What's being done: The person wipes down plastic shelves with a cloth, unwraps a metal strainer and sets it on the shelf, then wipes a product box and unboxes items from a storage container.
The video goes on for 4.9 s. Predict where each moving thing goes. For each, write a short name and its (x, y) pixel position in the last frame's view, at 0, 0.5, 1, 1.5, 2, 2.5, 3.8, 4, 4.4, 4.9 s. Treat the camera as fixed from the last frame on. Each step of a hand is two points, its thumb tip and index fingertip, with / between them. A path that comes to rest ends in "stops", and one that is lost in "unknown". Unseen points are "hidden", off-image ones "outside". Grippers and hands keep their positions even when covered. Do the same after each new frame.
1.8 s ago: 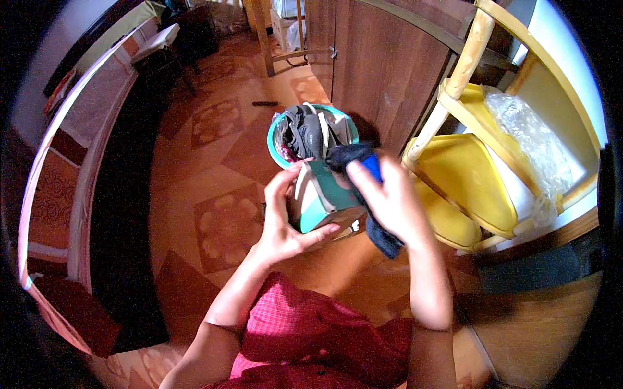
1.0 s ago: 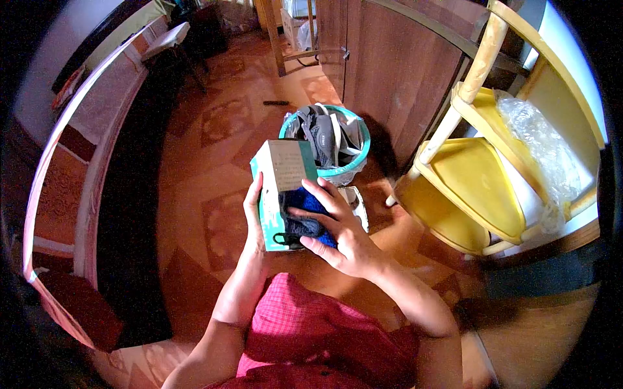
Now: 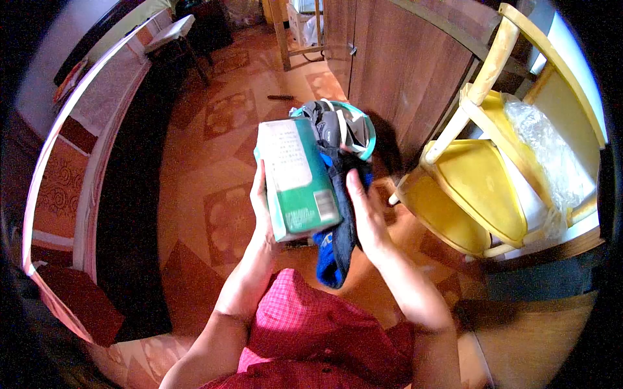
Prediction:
green and white product box: (297, 179) (314, 199) (306, 193) (311, 194) (301, 190) (304, 191) (300, 171) (282, 165) (244, 179) (275, 154)
blue and dark grey cloth: (341, 216) (335, 197) (338, 189) (356, 174) (334, 182) (338, 165) (346, 194) (326, 205) (369, 223) (380, 215)
left hand: (260, 162)/(297, 149) (307, 195)/(309, 166) (285, 185)/(301, 167) (304, 202)/(305, 169) (274, 182)/(302, 171) (276, 188)/(302, 169) (295, 178)/(299, 167) (266, 170)/(287, 162) (246, 185)/(241, 175) (280, 173)/(265, 153)
right hand: (351, 171)/(334, 162) (321, 221)/(328, 177) (327, 205)/(339, 162) (344, 169)/(371, 129) (329, 193)/(337, 157) (334, 173)/(344, 141) (338, 189)/(342, 162) (317, 208)/(322, 175) (391, 174)/(367, 187) (398, 191)/(377, 189)

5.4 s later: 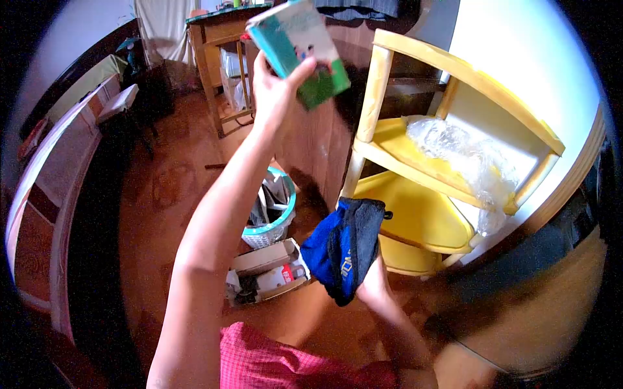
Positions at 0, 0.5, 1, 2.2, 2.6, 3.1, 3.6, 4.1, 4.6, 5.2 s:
green and white product box: (300, 53) (341, 22) hidden hidden (317, 81) hidden hidden hidden hidden hidden
blue and dark grey cloth: (344, 248) (347, 242) (331, 248) (294, 276) (279, 292) (286, 273) (297, 270) (302, 276) (299, 297) (300, 299)
crumpled white tissue: (233, 285) (233, 285) (233, 285) (217, 267) (209, 245) (236, 211) (229, 215) stops
roll of black plastic bags: (247, 290) (247, 290) (247, 290) (247, 290) (247, 290) (247, 290) (249, 288) (244, 283) (247, 286) (262, 288)
left hand: (313, 65)/(280, 48) (350, 27)/(312, 19) (338, 67)/(313, 40) (208, 279)/(206, 270) (202, 256)/(200, 247) (229, 219)/(227, 214) (242, 285)/(242, 283) (228, 274)/(229, 273) (230, 278)/(232, 271) (249, 286)/(246, 279)
right hand: (369, 228)/(348, 222) (370, 219)/(346, 216) (344, 223)/(335, 232) (299, 257)/(287, 262) (280, 289)/(265, 273) (290, 264)/(276, 247) (304, 259)/(289, 249) (306, 264)/(292, 257) (288, 287)/(290, 285) (288, 288)/(291, 285)

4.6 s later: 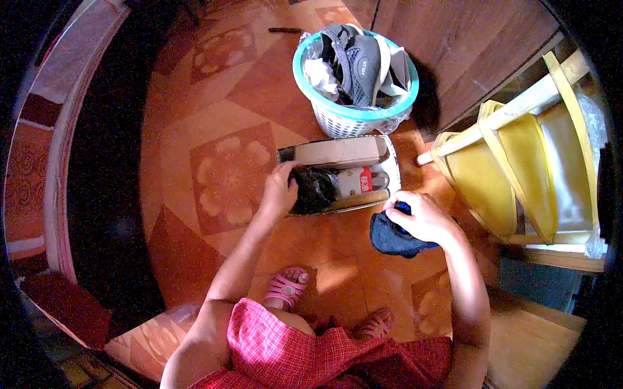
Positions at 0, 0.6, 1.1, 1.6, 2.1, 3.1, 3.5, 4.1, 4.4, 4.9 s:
blue and dark grey cloth: (400, 232) (399, 235) (388, 245) (410, 212) (406, 214) (404, 235) (402, 260) (386, 265) (390, 260) (424, 240)
roll of black plastic bags: (313, 189) (330, 193) (361, 224) (369, 189) (355, 190) hidden hidden hidden hidden hidden
brown cardboard box with flap lid: (337, 152) (337, 152) (337, 152) (345, 156) (347, 157) (349, 192) (351, 202) (327, 172) (314, 168) (313, 167)
left hand: (295, 175)/(301, 166) (315, 187)/(315, 179) (359, 230)/(356, 211) (314, 175)/(311, 147) (312, 177)/(317, 149) (312, 222)/(332, 208) (318, 240)/(325, 237) (324, 219)/(318, 179) (308, 209)/(304, 168) (288, 196)/(295, 163)
right hand: (389, 213)/(390, 210) (389, 215)/(390, 210) (374, 219)/(379, 211) (377, 194)/(380, 175) (377, 209)/(388, 169) (420, 182)/(377, 218) (416, 216)/(374, 230) (424, 211)/(363, 224) (386, 245)/(417, 200) (442, 180)/(438, 174)

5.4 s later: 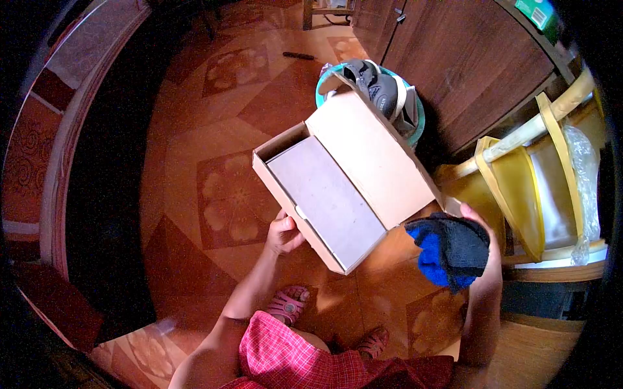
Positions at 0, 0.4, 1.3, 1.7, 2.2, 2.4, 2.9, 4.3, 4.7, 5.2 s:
blue and dark grey cloth: (449, 250) (459, 248) (510, 203) stops
brown cardboard box with flap lid: (326, 199) (333, 218) (362, 259) (361, 265) (359, 267) (359, 267) (357, 264) (367, 248) (419, 250) (417, 256)
small printed card: hidden hidden hidden (367, 216) (394, 201) (396, 201) (376, 215) hidden hidden hidden
left hand: (283, 222)/(304, 196) (295, 234)/(307, 215) (328, 268)/(342, 246) (329, 271)/(345, 251) (321, 271)/(345, 253) (324, 272)/(346, 254) (319, 268)/(344, 253) (357, 266)/(356, 244) (384, 270)/(388, 243) (335, 255)/(345, 245)
right hand: (463, 205)/(445, 210) (462, 222)/(468, 213) (406, 224)/(402, 216) (386, 222)/(387, 215) (418, 193)/(419, 189) (418, 194)/(418, 189) (397, 213)/(400, 207) (379, 290)/(406, 229) (417, 268)/(442, 235) (411, 262)/(433, 238)

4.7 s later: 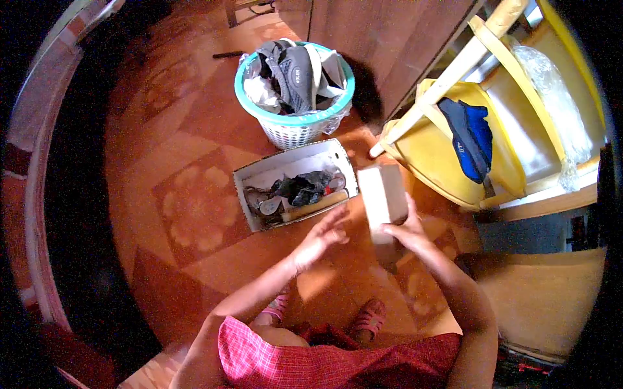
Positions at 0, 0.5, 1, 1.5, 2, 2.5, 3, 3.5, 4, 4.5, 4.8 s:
roll of black plastic bags: (303, 187) (303, 187) (291, 165) (290, 167) (290, 159) (294, 156) (284, 146) (242, 129) (238, 161) (265, 142) (275, 147)
brown cardboard box with flap lid: (384, 209) (389, 218) (394, 225) stops
left hand: (342, 234)/(345, 207) (292, 227)/(298, 215) (243, 206)/(246, 201) (257, 193)/(257, 188) (258, 180)/(259, 178) (255, 171)/(255, 165) (279, 163)/(282, 147) (151, 116)/(158, 110) (231, 165)/(225, 149) (256, 148)/(245, 129) (262, 151)/(259, 141)
right hand: (381, 226)/(404, 189) (382, 225)/(401, 196) (322, 168)/(304, 150) (317, 180)/(314, 168) (326, 160)/(323, 163) (341, 152)/(339, 153) (290, 154)/(298, 128) (330, 168)/(333, 165) (278, 157)/(272, 128) (290, 149)/(286, 127) (300, 149)/(299, 127)

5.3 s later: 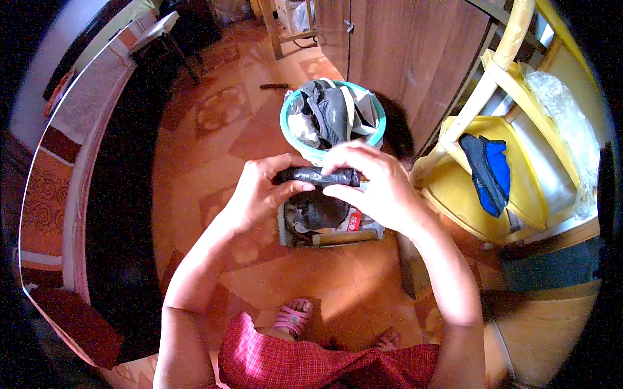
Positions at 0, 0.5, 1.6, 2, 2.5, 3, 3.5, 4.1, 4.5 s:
roll of black plastic bags: (317, 178) (326, 174) (340, 179) (340, 182) (347, 176) (346, 176) (338, 172) stops
left hand: (309, 188)/(307, 172) (309, 189)/(304, 166) (308, 165)/(296, 140) (322, 190)/(326, 172) (293, 148)/(299, 137) (332, 182)/(329, 141) (332, 182)/(329, 165) (325, 213)/(320, 190) (333, 193)/(331, 163)
right hand: (331, 189)/(335, 168) (341, 184)/(344, 170) (361, 186)/(371, 176) (361, 188)/(368, 179) (366, 184)/(373, 170) (362, 186)/(365, 170) (349, 196)/(356, 165) (359, 179)/(364, 165) (358, 182)/(359, 160)

